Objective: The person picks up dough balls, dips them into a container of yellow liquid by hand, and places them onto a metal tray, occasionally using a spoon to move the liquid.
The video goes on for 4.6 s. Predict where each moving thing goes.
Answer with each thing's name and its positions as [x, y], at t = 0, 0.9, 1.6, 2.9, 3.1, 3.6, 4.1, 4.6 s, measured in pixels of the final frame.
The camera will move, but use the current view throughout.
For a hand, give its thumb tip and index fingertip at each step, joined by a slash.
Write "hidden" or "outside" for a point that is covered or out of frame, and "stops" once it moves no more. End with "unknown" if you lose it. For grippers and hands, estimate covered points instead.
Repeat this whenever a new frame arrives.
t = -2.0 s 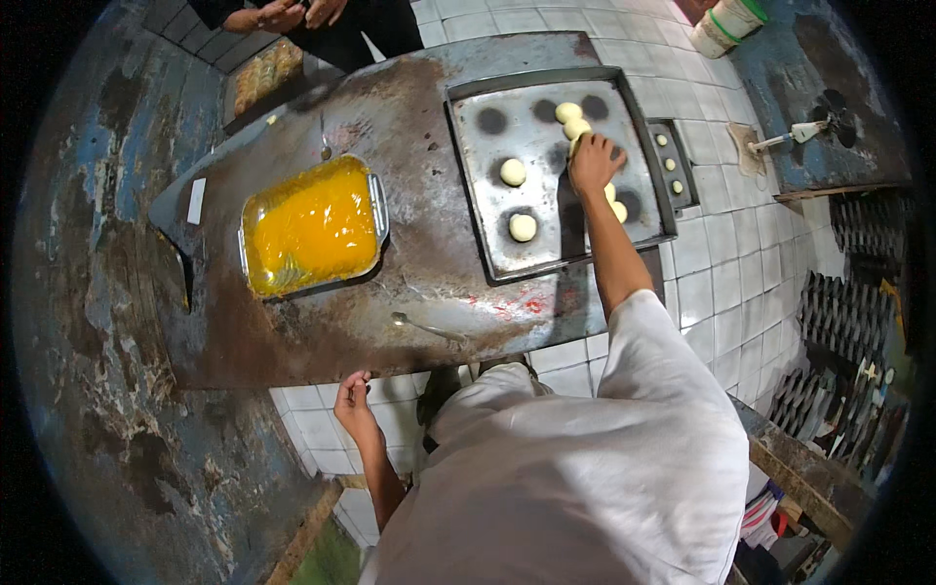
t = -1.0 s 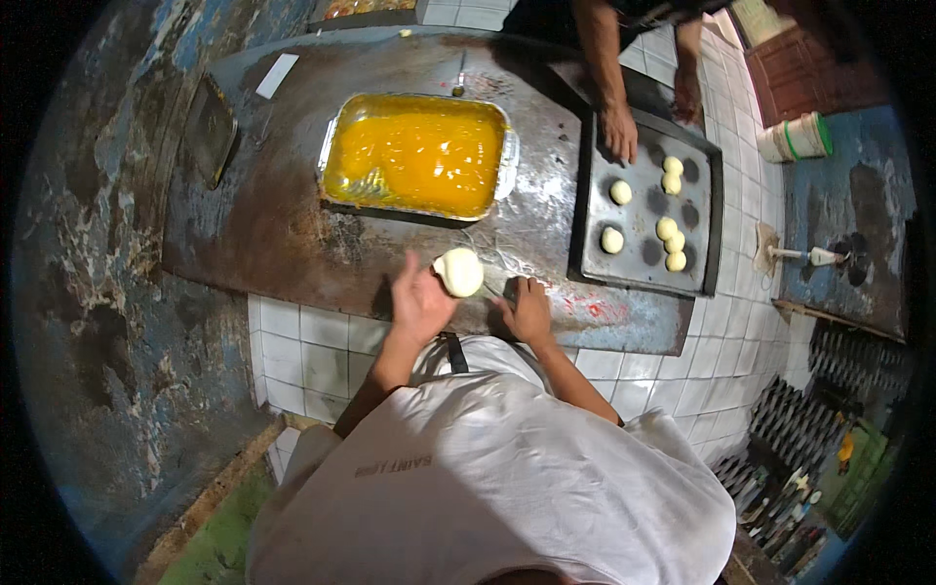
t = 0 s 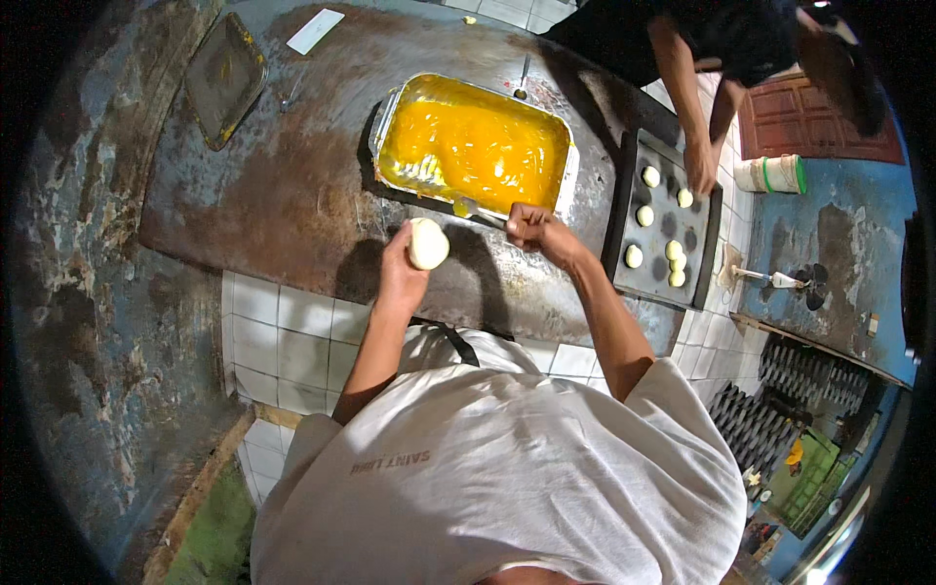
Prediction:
pale dough ball: [427, 244] [591, 332] [595, 369] [549, 377] [592, 373] [638, 315] [695, 243] hidden
left hand: [407, 224]/[418, 219] [575, 306]/[574, 296] [563, 330]/[573, 310] [534, 326]/[554, 323] [584, 327]/[597, 329] [630, 282]/[630, 291] [599, 284]/[596, 271] [545, 275]/[542, 272]
right hand: [508, 225]/[516, 233] [582, 326]/[570, 295] [578, 354]/[594, 330] [550, 351]/[570, 339] [580, 339]/[583, 337] [625, 303]/[630, 288] [675, 246]/[685, 232] [643, 207]/[661, 202]

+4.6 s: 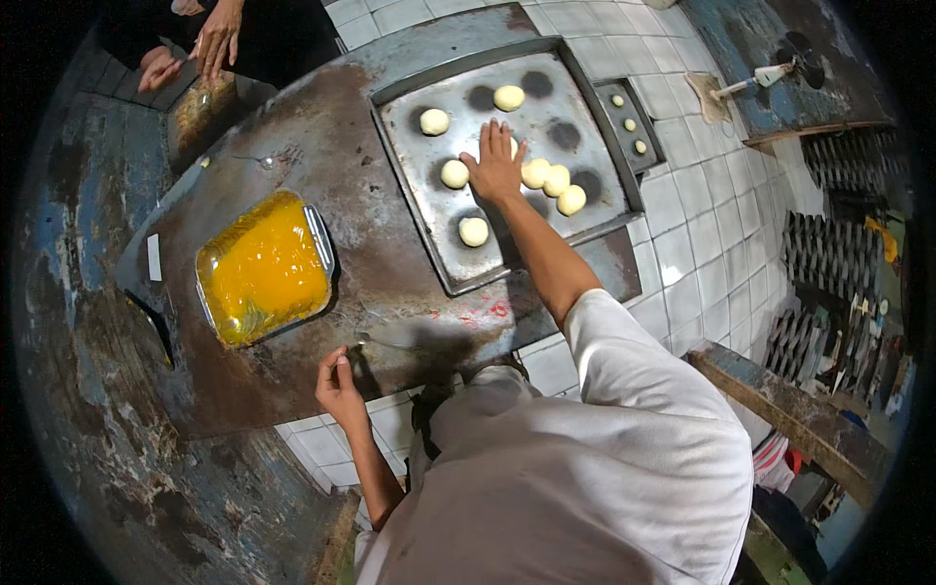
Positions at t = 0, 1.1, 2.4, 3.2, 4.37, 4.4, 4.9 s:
pale dough ball: [572, 199] [427, 297] [298, 355] [354, 394] [274, 451] [268, 451] [263, 461]
left hand: [340, 356]/[343, 349] [410, 302]/[418, 292] [264, 365]/[271, 349] [304, 403]/[328, 376] [251, 468]/[242, 450] [245, 465]/[239, 449] [236, 477]/[235, 456]
right hand: [468, 152]/[490, 123] [429, 284]/[431, 283] [336, 339]/[334, 336] [355, 369]/[347, 361] [281, 468]/[265, 452] [280, 471]/[261, 458] [263, 467]/[257, 450]

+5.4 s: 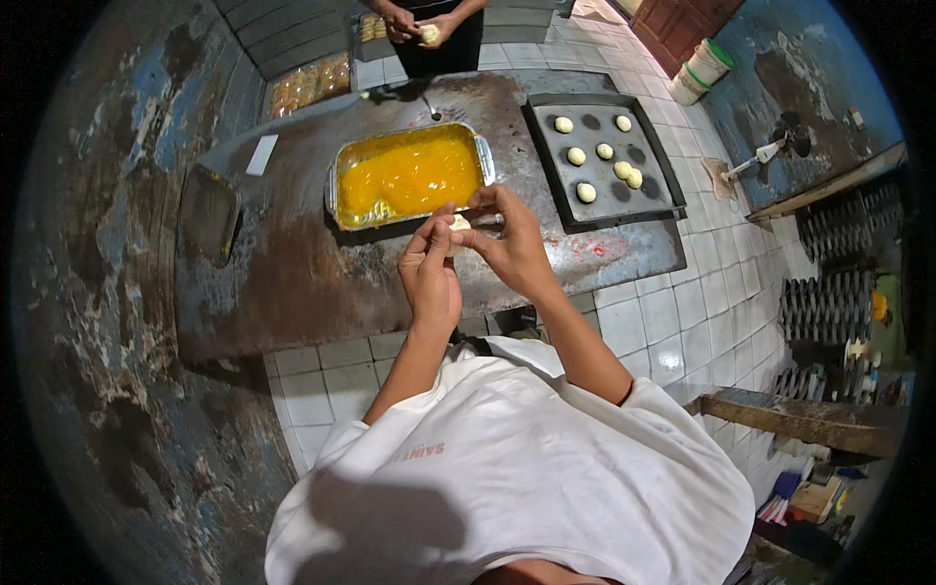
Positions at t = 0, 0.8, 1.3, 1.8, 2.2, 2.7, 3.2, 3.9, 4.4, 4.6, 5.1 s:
pale dough ball: [458, 230] [588, 197] [621, 190] stops
pale dough ball: [633, 177] [633, 177] [633, 177] [635, 177] [649, 191] [635, 196] [479, 248] [374, 291] [389, 258] [433, 235] [514, 227]
metal spoon: hidden hidden [530, 253] [530, 253] [530, 253] [519, 255] [507, 258] [484, 196] [469, 202] [462, 229] [517, 266]
left hand: [438, 226]/[446, 213] [604, 197]/[606, 208] [512, 231]/[510, 230] [491, 247]/[490, 246] [508, 220]/[508, 221] [598, 198]/[593, 192] [453, 245]/[472, 244] [354, 279]/[371, 281] [371, 256]/[381, 251] [407, 230]/[420, 224] [459, 216]/[488, 208]
right hand: [463, 230]/[466, 206] [600, 215]/[592, 217] [620, 196]/[624, 197] [624, 184]/[627, 185] [648, 194]/[650, 197] [633, 194]/[628, 201] [517, 247]/[516, 261] [499, 191]/[494, 188] [485, 199]/[493, 200] [481, 235]/[490, 234] [530, 259]/[532, 258]

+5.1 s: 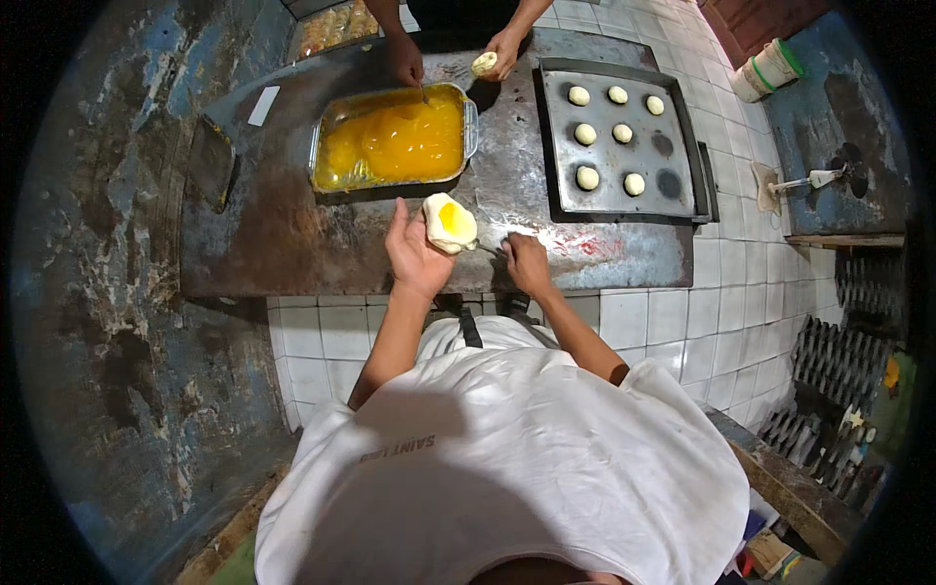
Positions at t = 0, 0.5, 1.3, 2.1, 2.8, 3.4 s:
pale dough ball: [449, 222] [502, 246] [428, 250] [365, 254] [431, 230] hidden
left hand: [400, 200]/[439, 192] [484, 264]/[478, 229] [402, 235]/[427, 212] [358, 227]/[380, 209] [424, 192]/[439, 194] [609, 209]/[613, 226]
right hand: [502, 244]/[507, 242] [505, 265]/[492, 212] [435, 231]/[444, 220] [393, 237]/[398, 222] [440, 217]/[450, 202] [595, 230]/[579, 228]

